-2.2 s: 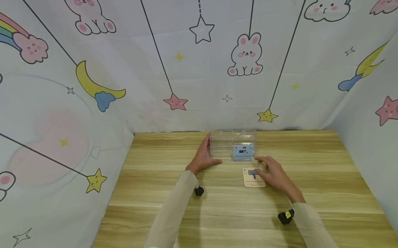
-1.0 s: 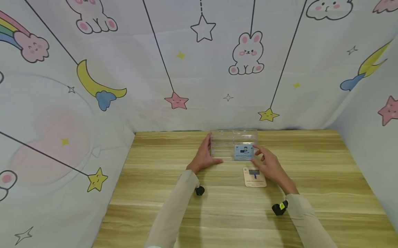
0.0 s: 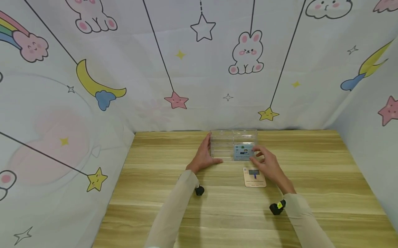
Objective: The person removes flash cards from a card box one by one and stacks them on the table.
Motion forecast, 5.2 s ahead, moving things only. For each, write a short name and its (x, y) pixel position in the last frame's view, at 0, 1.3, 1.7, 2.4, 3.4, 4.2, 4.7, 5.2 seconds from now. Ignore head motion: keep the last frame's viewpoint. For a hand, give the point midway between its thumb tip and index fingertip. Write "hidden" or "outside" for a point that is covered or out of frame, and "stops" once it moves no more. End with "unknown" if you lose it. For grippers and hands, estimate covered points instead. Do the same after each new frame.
blue accountant flash card: (244, 152) (248, 150) (252, 153) (256, 163) (255, 174) stops
right hand: (247, 153) (248, 147) (252, 148) (255, 157) (254, 168) stops

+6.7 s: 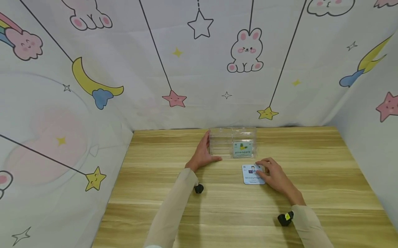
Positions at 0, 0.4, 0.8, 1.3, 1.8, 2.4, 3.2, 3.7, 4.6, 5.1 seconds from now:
right hand: (252, 167) (250, 161) (248, 155) (246, 150) (246, 148) (247, 149) (246, 149) stops

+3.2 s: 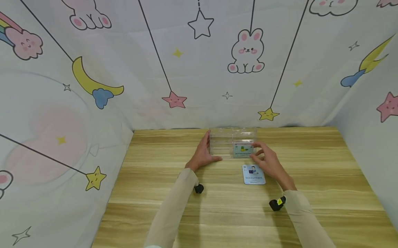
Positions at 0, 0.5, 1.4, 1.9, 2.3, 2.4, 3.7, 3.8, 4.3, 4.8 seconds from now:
green pineapple flash card: (243, 151) (243, 151) (243, 150) (245, 149) (246, 150) (246, 150) (254, 163) (254, 165) (253, 171) (253, 173)
right hand: (246, 150) (243, 151) (243, 150) (244, 149) (246, 149) (246, 149) (252, 158) (252, 160) (252, 164) (251, 166)

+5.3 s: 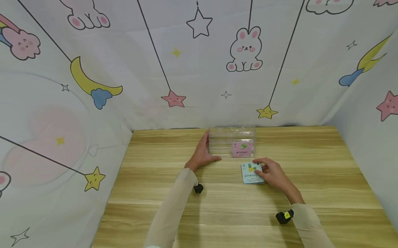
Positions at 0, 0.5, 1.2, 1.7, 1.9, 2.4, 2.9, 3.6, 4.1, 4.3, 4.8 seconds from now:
right hand: (250, 166) (250, 167) (249, 168) (249, 168) (250, 168) (250, 162) (247, 152) (246, 148) stops

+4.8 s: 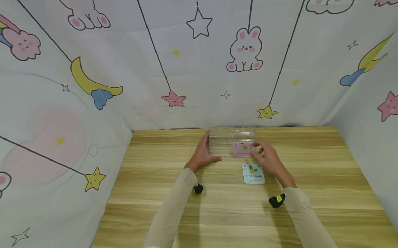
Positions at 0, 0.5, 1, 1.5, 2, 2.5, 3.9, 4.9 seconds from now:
pink eraser flash card: (242, 150) (243, 151) (243, 151) (243, 150) (245, 150) (249, 152) (253, 171) (253, 173)
right hand: (247, 148) (246, 148) (243, 149) (244, 147) (246, 146) (248, 148) (252, 164) (251, 166)

